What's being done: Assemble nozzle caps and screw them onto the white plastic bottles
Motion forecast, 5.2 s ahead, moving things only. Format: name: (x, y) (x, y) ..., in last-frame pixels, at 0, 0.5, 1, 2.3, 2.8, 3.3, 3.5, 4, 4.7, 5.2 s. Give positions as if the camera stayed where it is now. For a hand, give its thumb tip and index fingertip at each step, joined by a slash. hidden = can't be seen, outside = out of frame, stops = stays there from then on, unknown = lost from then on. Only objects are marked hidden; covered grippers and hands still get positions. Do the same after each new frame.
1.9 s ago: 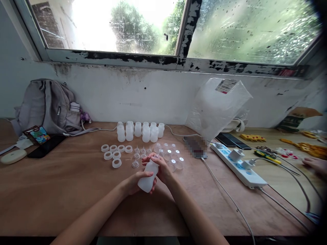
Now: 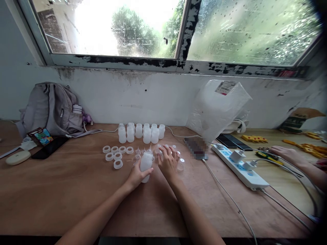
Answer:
clear dome cap: hidden hidden (165, 150) (162, 159) (157, 164) (157, 167) (157, 168) (156, 169) (154, 167) (152, 167)
left hand: (153, 169)/(149, 161) (152, 168)/(148, 160) (155, 175)/(150, 164) (148, 166)/(144, 158) (137, 157)/(137, 160) (136, 160)/(137, 164) (137, 161)/(138, 166) (138, 163)/(138, 167) (137, 161)/(137, 164) (132, 155)/(135, 158)
right hand: (160, 154)/(158, 148) (158, 157)/(156, 154) (172, 147)/(170, 146) (163, 150)/(162, 156) (159, 155)/(157, 164) (159, 159)/(157, 167) (158, 160)/(159, 168) (159, 161)/(158, 169) (157, 160)/(155, 167) (153, 162)/(150, 164)

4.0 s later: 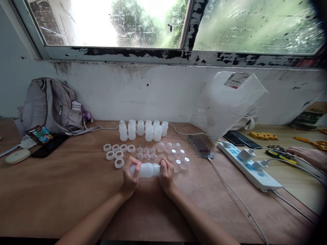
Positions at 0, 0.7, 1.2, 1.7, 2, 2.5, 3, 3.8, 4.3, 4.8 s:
white plastic bottle with nozzle collar: (146, 170) (145, 167) (143, 165) (143, 157) (142, 139) (138, 132) stops
clear dome cap: (159, 169) (158, 167) (155, 167) (156, 157) (154, 139) hidden hidden hidden hidden hidden
white screw collar ring: (119, 163) (119, 163) (119, 163) (119, 163) (119, 163) (119, 163) (119, 163) (122, 163) (130, 165) (132, 169)
clear silicone nozzle: hidden hidden hidden (139, 164) (139, 164) (139, 164) (139, 164) (139, 163) (138, 165) (133, 168)
left hand: (140, 163)/(140, 168) (139, 161)/(139, 164) (133, 154)/(137, 158) (132, 153)/(135, 150) (122, 156)/(125, 152) (122, 160)/(124, 156) (122, 162)/(120, 161) (124, 167)/(125, 160) (132, 170)/(132, 163) (135, 175)/(135, 166)
right hand: (162, 160)/(162, 169) (160, 160)/(158, 167) (156, 162)/(153, 164) (154, 161)/(156, 153) (151, 144)/(151, 134) (140, 126)/(139, 121) (140, 126)/(141, 121) (137, 165)/(137, 163) (138, 168)/(132, 164) (144, 162)/(139, 159)

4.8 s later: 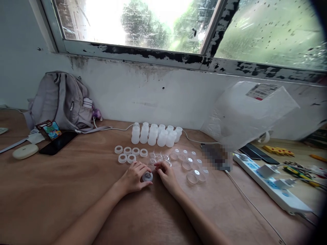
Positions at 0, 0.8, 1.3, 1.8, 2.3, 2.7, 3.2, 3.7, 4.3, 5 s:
white screw collar ring: (148, 177) (149, 177) (149, 170) (149, 169) (150, 168) (150, 168) (150, 169) (150, 170) stops
clear silicone nozzle: (148, 175) (148, 175) (148, 170) stops
left hand: (152, 184)/(151, 174) (150, 174)/(149, 174) (145, 161)/(147, 162) (148, 167)/(149, 165) (148, 169)/(151, 165) (148, 169)/(150, 165) (148, 170)/(150, 166) (147, 171)/(149, 168) (149, 167)/(149, 170) (148, 170)/(147, 169)
right hand: (160, 170)/(155, 166) (159, 171)/(154, 166) (152, 169)/(151, 170) (151, 170)/(150, 167) (152, 170)/(151, 166) (152, 171)/(150, 166) (152, 171)/(150, 168) (151, 171)/(150, 170) (151, 168)/(149, 170) (150, 171)/(150, 171)

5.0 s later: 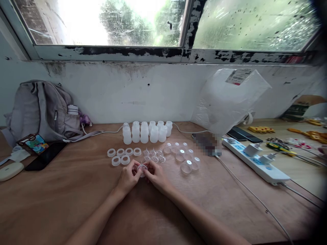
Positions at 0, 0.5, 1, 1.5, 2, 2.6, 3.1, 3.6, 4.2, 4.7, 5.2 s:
white plastic bottle: (154, 135) (154, 135) (154, 135) (154, 135) (154, 135) (154, 135) (154, 135) (154, 134) (157, 139) (158, 167) (157, 163)
white screw collar ring: (142, 170) (142, 171) (140, 173) (139, 174) (143, 170) (143, 169) (144, 172) (143, 171) (140, 169) (139, 165) (142, 160)
clear silicone nozzle: (142, 169) (142, 170) (141, 171) (141, 170) (145, 166) (145, 166) (145, 169) (144, 168) (141, 166) (139, 163) (142, 157)
left hand: (142, 169)/(141, 168) (142, 171)/(141, 169) (139, 174)/(139, 173) (141, 170)/(138, 170) (140, 171)/(143, 163) (147, 169)/(147, 167) (148, 171)/(148, 171) (144, 167)/(145, 168) (140, 163)/(142, 165) (139, 160)/(140, 163) (145, 160)/(141, 154)
right hand: (144, 169)/(144, 169) (146, 173)/(144, 171) (145, 177)/(142, 174) (146, 165)/(145, 160) (148, 162)/(149, 166) (150, 160)/(151, 166) (154, 160)/(154, 161) (158, 137)/(157, 127) (159, 136)/(159, 135) (161, 165)/(160, 163) (156, 173)/(156, 157)

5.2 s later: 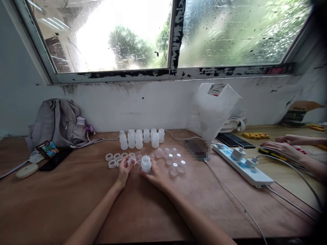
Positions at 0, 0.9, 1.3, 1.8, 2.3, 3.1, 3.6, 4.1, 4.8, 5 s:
white plastic bottle: (147, 165) (144, 168) (143, 169) (147, 168) (145, 167) (143, 173) (141, 171) (145, 165) (149, 161) (147, 162)
white screw collar ring: (132, 161) (143, 162) (142, 163) (141, 160) (138, 160) (134, 165) (133, 166) (139, 159) stops
clear silicone nozzle: (132, 159) (143, 159) (142, 161) (138, 156) hidden hidden hidden hidden hidden hidden
left hand: (134, 160)/(132, 156) (146, 164)/(142, 157) (144, 165)/(143, 158) (137, 157)/(139, 157) (135, 155)/(140, 154) (135, 157)/(136, 160) (133, 156)/(133, 161) (137, 157)/(137, 157) stops
right hand: (144, 173)/(145, 159) (142, 176)/(140, 165) (140, 178)/(140, 168) (147, 166)/(145, 166) (142, 171)/(145, 165) (142, 170)/(142, 171) (142, 178)/(141, 168) (147, 169)/(146, 160) (150, 162)/(153, 157) (148, 166)/(151, 158)

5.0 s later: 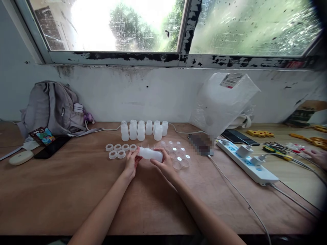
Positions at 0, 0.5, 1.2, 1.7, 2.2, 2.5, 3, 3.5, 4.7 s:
white plastic bottle: (152, 155) (152, 159) (148, 158) (150, 158) (150, 159) (150, 164) (145, 152) (150, 158) (154, 163)
white screw collar ring: (141, 152) (142, 150) (151, 153) (157, 152) (158, 153) (158, 154) (151, 145) (156, 152) (161, 156)
clear silicone nozzle: hidden hidden (152, 151) (160, 150) (161, 150) (160, 150) (154, 141) (159, 149) hidden
left hand: (138, 149)/(139, 150) (140, 148)/(141, 147) (153, 162)/(149, 153) (155, 163)/(150, 153) (156, 166)/(152, 156) (155, 164)/(156, 161) (151, 157)/(145, 151) (152, 163)/(150, 153) (159, 170)/(158, 162)
right hand: (152, 159)/(155, 151) (155, 153)/(151, 159) (153, 157)/(154, 151) (159, 151)/(157, 148) (159, 152)/(159, 146) (161, 153)/(158, 146) (162, 150)/(160, 144) (158, 153)/(156, 149) (157, 153)/(156, 153)

